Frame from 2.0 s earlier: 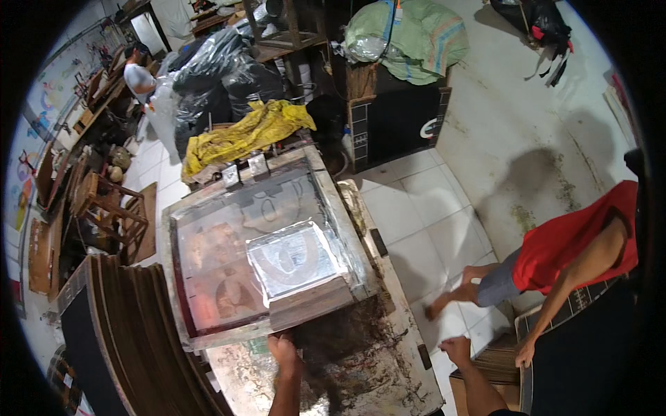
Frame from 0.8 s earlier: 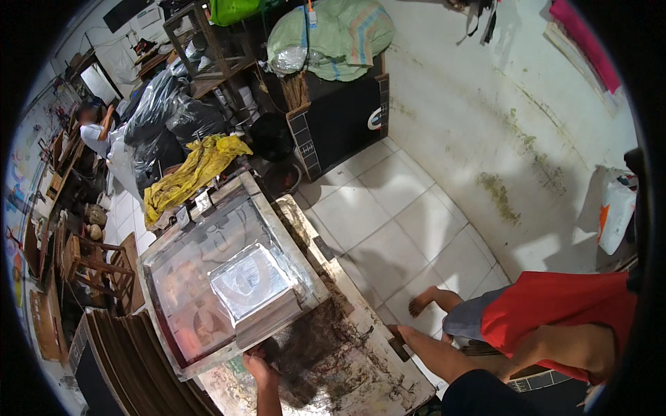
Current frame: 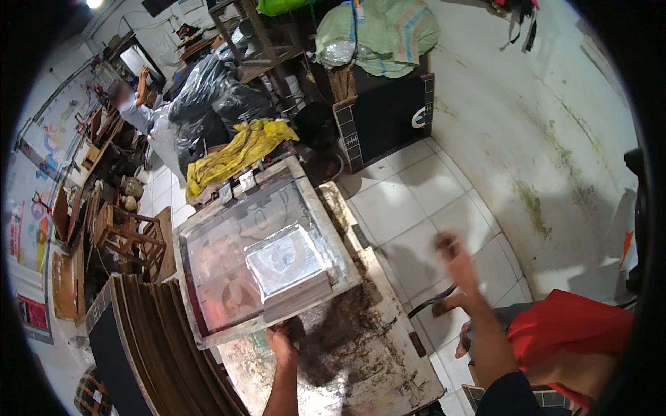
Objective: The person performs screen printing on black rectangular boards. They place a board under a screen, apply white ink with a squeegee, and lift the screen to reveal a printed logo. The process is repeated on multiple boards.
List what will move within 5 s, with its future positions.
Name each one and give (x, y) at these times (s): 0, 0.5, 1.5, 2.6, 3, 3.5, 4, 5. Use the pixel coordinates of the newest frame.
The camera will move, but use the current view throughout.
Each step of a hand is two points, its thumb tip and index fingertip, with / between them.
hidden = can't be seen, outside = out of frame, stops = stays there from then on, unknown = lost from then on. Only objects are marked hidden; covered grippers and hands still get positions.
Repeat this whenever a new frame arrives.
roll of clear tape: hidden hidden hidden (574, 408) outside outside outside hidden
curved dark metal prop: (429, 303) (365, 294) (396, 297) stops
left hand: (284, 329)/(279, 320) (297, 324)/(288, 320) (401, 346)/(396, 329) (486, 393)/(492, 379) outside outside outside unknown
right hand: (437, 247)/(439, 236) (345, 304)/(363, 287) (486, 415)/(488, 414) unknown

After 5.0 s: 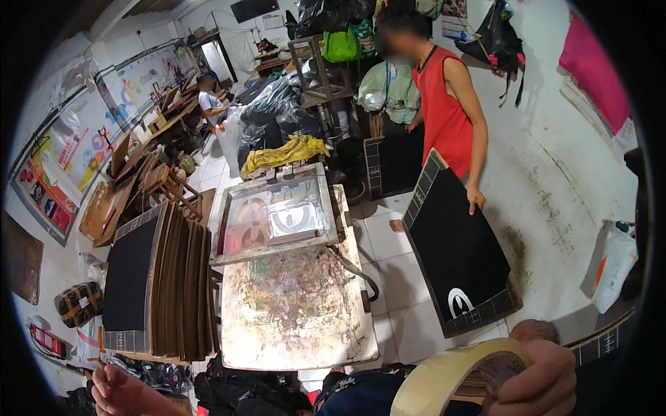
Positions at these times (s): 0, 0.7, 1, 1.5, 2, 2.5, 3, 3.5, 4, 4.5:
roll of clear tape: (463, 383) (311, 307) stops
strip of clear tape: hidden hidden hidden (239, 269) (285, 271) (285, 272) (261, 265) (267, 278) (262, 271) (269, 227)
left hand: outside/(109, 415) (133, 281)/(137, 278) (170, 264)/(173, 261) (202, 267)/(203, 268) (255, 277)/(255, 277) (254, 278)/(253, 276) (229, 275)/(230, 274) (234, 283)/(236, 282) (230, 278)/(232, 278) (230, 232)/(231, 229)
right hand: outside (299, 325)/(292, 309) (215, 264)/(221, 259) (260, 268)/(261, 253) (313, 266)/(319, 263) (314, 268)/(320, 267) (280, 254)/(282, 246) (288, 268)/(293, 266) (284, 260)/(290, 256) (313, 215)/(318, 215)

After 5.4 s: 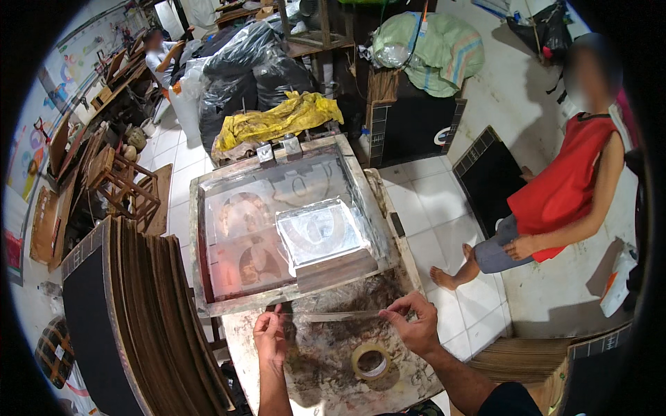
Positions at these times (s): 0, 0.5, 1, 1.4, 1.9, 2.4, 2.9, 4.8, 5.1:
strip of clear tape: (331, 315) (330, 320) (332, 332) (386, 266) (365, 181) (295, 113) (278, 77) (272, 76) (271, 75)
left hand: (274, 317)/(273, 316) (270, 322)/(268, 323) (256, 334)/(256, 332) (291, 297)/(289, 296) (280, 212)/(278, 210) (239, 127)/(236, 130) (229, 91)/(226, 94) (215, 92)/(213, 96) (217, 91)/(215, 94)
right hand: (382, 314)/(391, 311) (384, 318)/(393, 317) (397, 329)/(406, 324) (447, 245)/(458, 240) (427, 156)/(437, 147) (353, 93)/(359, 93) (341, 69)/(347, 69) (328, 62)/(337, 64) (328, 60)/(336, 62)

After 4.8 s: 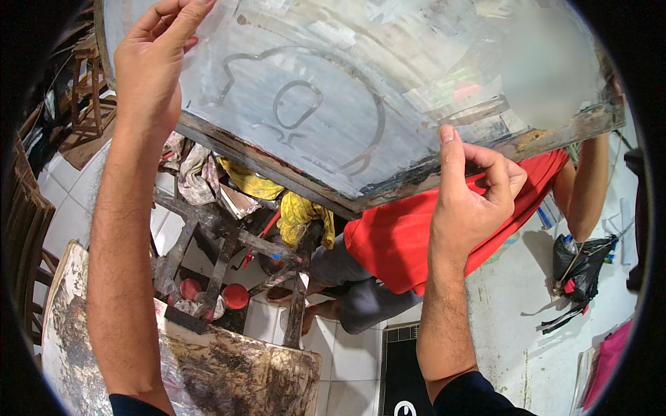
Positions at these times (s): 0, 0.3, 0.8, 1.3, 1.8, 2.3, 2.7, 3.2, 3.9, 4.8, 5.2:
wooden screen printing frame: (359, 78) (359, 78) (359, 78) (359, 78) (359, 78) (359, 78) (359, 78) (359, 78) (359, 78) (319, 29) (322, 15)
strip of clear tape: (333, 57) (333, 53) (337, 51) (342, 41) (345, 39) (345, 40) (341, 41) (340, 52) (349, 61) hidden hidden
left hand: outside/(197, 3) outside outside/(207, 2) outside outside outside/(228, 2) outside/(219, 6) (230, 7)/outside (360, 94)/(212, 5) (257, 24)/(206, 12) (395, 114)/(305, 68)
right hand: (442, 137)/(453, 154) (442, 133)/(454, 150) (445, 131)/(456, 144) (449, 130)/(458, 144) (449, 129)/(458, 143) (445, 127)/(456, 139) (440, 124)/(449, 139) (435, 119)/(477, 146) (429, 142)/(518, 155) (384, 145)/(452, 144) (402, 163)/(473, 134)

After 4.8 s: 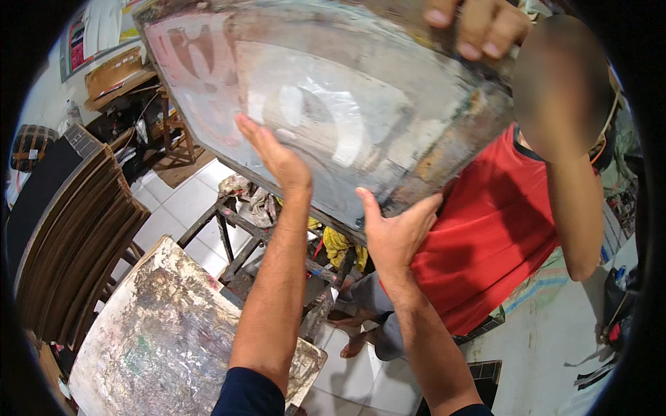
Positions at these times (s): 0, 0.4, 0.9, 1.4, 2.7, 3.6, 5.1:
wooden screen printing frame: (317, 109) (310, 102) (260, 96) (288, 150) (168, 221) (200, 306) (213, 307)
wooden squeegee: hidden hidden outside hidden (123, 213) (189, 376) (188, 387)
roll of clear tape: hidden hidden hidden outside (85, 363) (120, 358) outside
left hand: (262, 126)/(239, 115) (352, 171)/(291, 151) (309, 106)/(227, 48) (193, 54)/outside (75, 335)/(110, 329) (110, 335)/(130, 334) (146, 322)/(170, 334)
right hand: (359, 193)/(430, 185) (376, 205)/(437, 173) outside outside (106, 193)/(176, 191) (200, 390)/(201, 375) (116, 410)/(130, 406)

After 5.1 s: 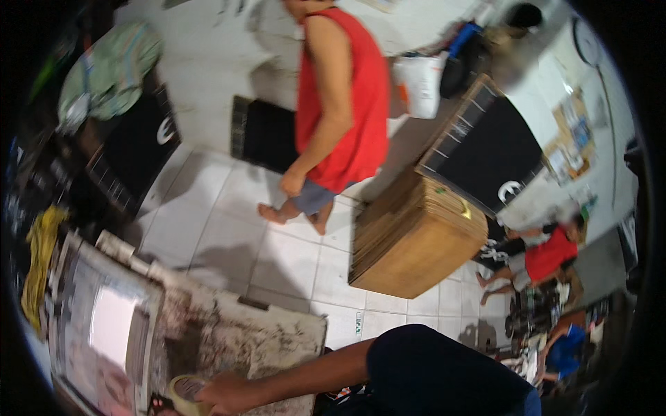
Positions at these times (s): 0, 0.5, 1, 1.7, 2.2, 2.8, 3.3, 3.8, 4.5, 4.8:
wooden screen printing frame: (104, 333) (79, 274) (97, 330) (101, 343) hidden hidden hidden hidden hidden hidden
roll of clear tape: (190, 394) (455, 219) (462, 208) hidden hidden hidden hidden hidden hidden hidden
board with black fabric: hidden hidden hidden hidden hidden hidden hidden outside (194, 392) (194, 377)
left hand: (133, 389)/(140, 372) (131, 338)/(143, 335) (122, 398)/(134, 388) (151, 410)/(160, 401) unknown
right hand: (216, 413)/(200, 400) (449, 226)/(459, 219) (432, 242)/(440, 240) (158, 358)/(139, 339) unknown

